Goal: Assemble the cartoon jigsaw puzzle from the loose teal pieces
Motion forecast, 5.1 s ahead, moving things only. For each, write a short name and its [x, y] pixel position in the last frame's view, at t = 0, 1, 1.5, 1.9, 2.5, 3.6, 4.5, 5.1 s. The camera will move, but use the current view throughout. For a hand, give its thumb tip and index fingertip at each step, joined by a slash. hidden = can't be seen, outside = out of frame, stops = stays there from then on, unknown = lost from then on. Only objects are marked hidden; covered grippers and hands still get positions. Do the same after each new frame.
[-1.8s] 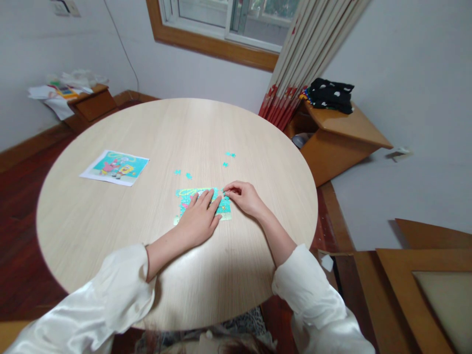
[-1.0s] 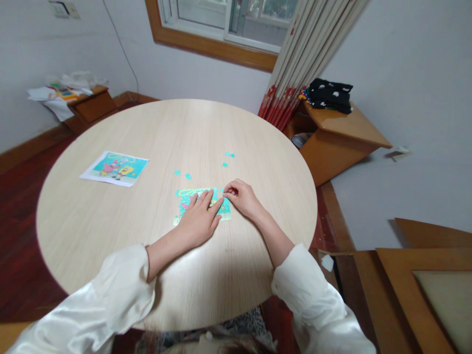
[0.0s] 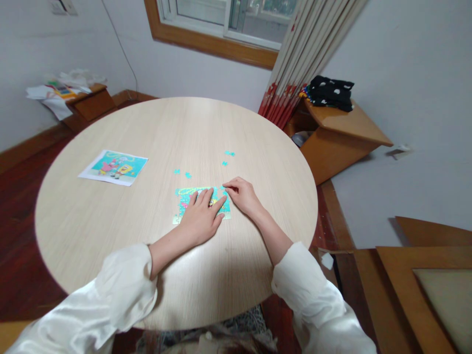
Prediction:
teal jigsaw piece: [224, 189] [225, 188] [230, 184] [230, 184] [226, 188] [232, 183] stops
teal jigsaw piece: [225, 164] [225, 164] [225, 164] [225, 164] [225, 164] [222, 166] [226, 184] [220, 190]
left hand: [221, 213]/[223, 197] [221, 212]/[223, 197] [220, 210]/[220, 195] [217, 210]/[217, 196] [225, 224]/[224, 206] stops
right hand: [226, 189]/[220, 189] [229, 188]/[222, 188] [234, 185]/[228, 185] [234, 184]/[228, 183] [228, 188]/[224, 191] [220, 170]/[221, 168] [224, 184]/[224, 183] [218, 190]/[220, 191]

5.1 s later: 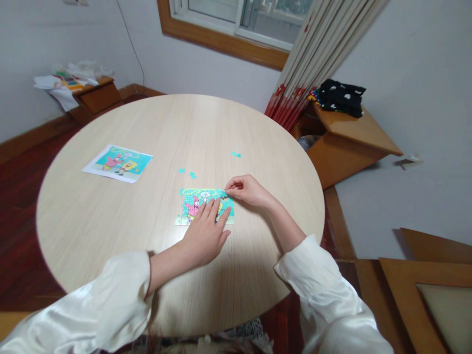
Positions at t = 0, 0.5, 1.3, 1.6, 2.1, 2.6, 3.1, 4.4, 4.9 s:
teal jigsaw piece: [225, 194] [242, 176] [241, 176] [241, 176] [241, 176] [241, 176] [242, 175] [227, 193] [225, 194]
teal jigsaw piece: [181, 170] [181, 170] [181, 170] [181, 170] [183, 173] [193, 176] stops
right hand: [223, 193]/[225, 193] [245, 174]/[244, 175] [194, 179]/[192, 176] [196, 179]/[192, 175] [182, 174]/[182, 172] [196, 176]/[193, 176] [244, 176]/[244, 174] [225, 193]/[227, 192] [226, 195]/[220, 195]

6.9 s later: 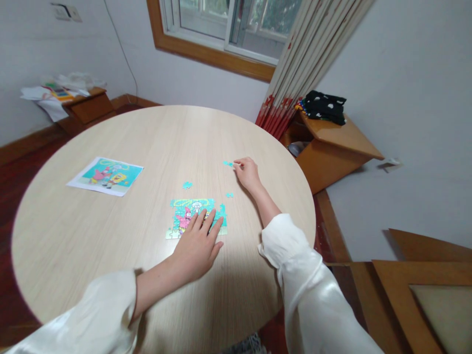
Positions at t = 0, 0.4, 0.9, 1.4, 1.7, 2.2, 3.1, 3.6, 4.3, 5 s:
teal jigsaw piece: [229, 195] [229, 195] [229, 195] [229, 195] [230, 193] [225, 194] [215, 202] [215, 203] [214, 204] [229, 193]
right hand: [235, 165]/[232, 163] [232, 166]/[228, 167] [224, 167]/[222, 167] [229, 194]/[226, 191] [230, 194]/[228, 195] [227, 191]/[224, 195] [213, 203]/[211, 203] [215, 202]/[209, 203] [214, 203]/[209, 206] [227, 190]/[230, 192]

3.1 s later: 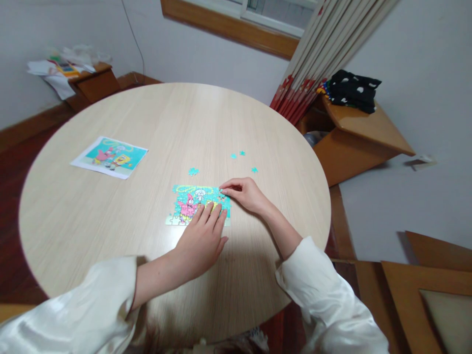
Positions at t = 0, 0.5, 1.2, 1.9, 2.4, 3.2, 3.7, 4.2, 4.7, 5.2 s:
teal jigsaw piece: [222, 192] [222, 192] [221, 194] [238, 183] [237, 184] hidden hidden hidden hidden [237, 181]
right hand: [220, 192]/[218, 192] [222, 191]/[216, 192] [220, 193]/[216, 195] [235, 179]/[239, 182] [237, 181]/[237, 181] [229, 193]/[228, 198] [229, 191]/[228, 197] [229, 191]/[228, 198] [233, 190]/[232, 191] [228, 202]/[230, 209]

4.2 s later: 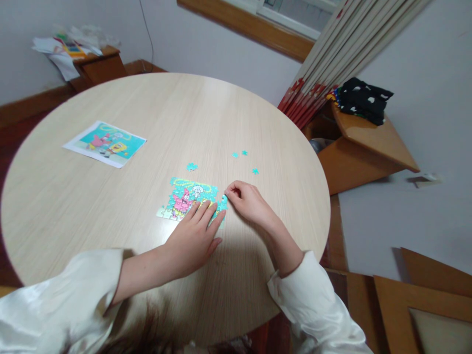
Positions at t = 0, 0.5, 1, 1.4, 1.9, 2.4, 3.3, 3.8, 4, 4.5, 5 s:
teal jigsaw piece: [255, 171] [255, 171] [255, 171] [255, 171] [255, 171] [255, 171] [255, 171] [255, 171] [255, 172] [224, 198] [221, 201]
teal jigsaw piece: [225, 198] [231, 194] [223, 206] [222, 206] [219, 195] [231, 195] [244, 197] stops
left hand: [219, 236]/[222, 213] [219, 236]/[222, 212] [219, 238]/[223, 214] [218, 238]/[222, 215] [219, 238]/[222, 214] [219, 238]/[223, 215] [220, 240]/[221, 213] [224, 239]/[222, 210] [223, 240]/[222, 212] [222, 247]/[221, 219] [220, 247]/[221, 218]
right hand: [226, 191]/[225, 197] [231, 190]/[230, 191] [225, 202]/[226, 210] [224, 205]/[222, 206] [221, 192]/[214, 193] [239, 178]/[237, 176] [241, 194]/[239, 194] [257, 173]/[254, 167] [255, 173]/[252, 170] [222, 199]/[229, 197] [222, 202]/[224, 204]

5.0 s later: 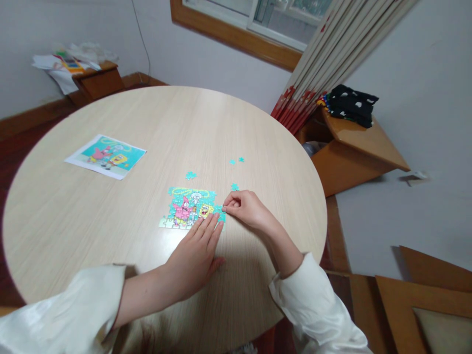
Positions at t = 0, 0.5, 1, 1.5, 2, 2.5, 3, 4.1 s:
teal jigsaw piece: [235, 187] [235, 187] [235, 187] [235, 187] [223, 202] [223, 202] [223, 203] [229, 193]
right hand: [222, 209]/[224, 211] [224, 210]/[225, 208] [243, 197]/[247, 198] [243, 206]/[243, 199] [221, 197]/[223, 195] [221, 198]/[220, 201] [221, 198]/[222, 198] [228, 189]/[225, 190]

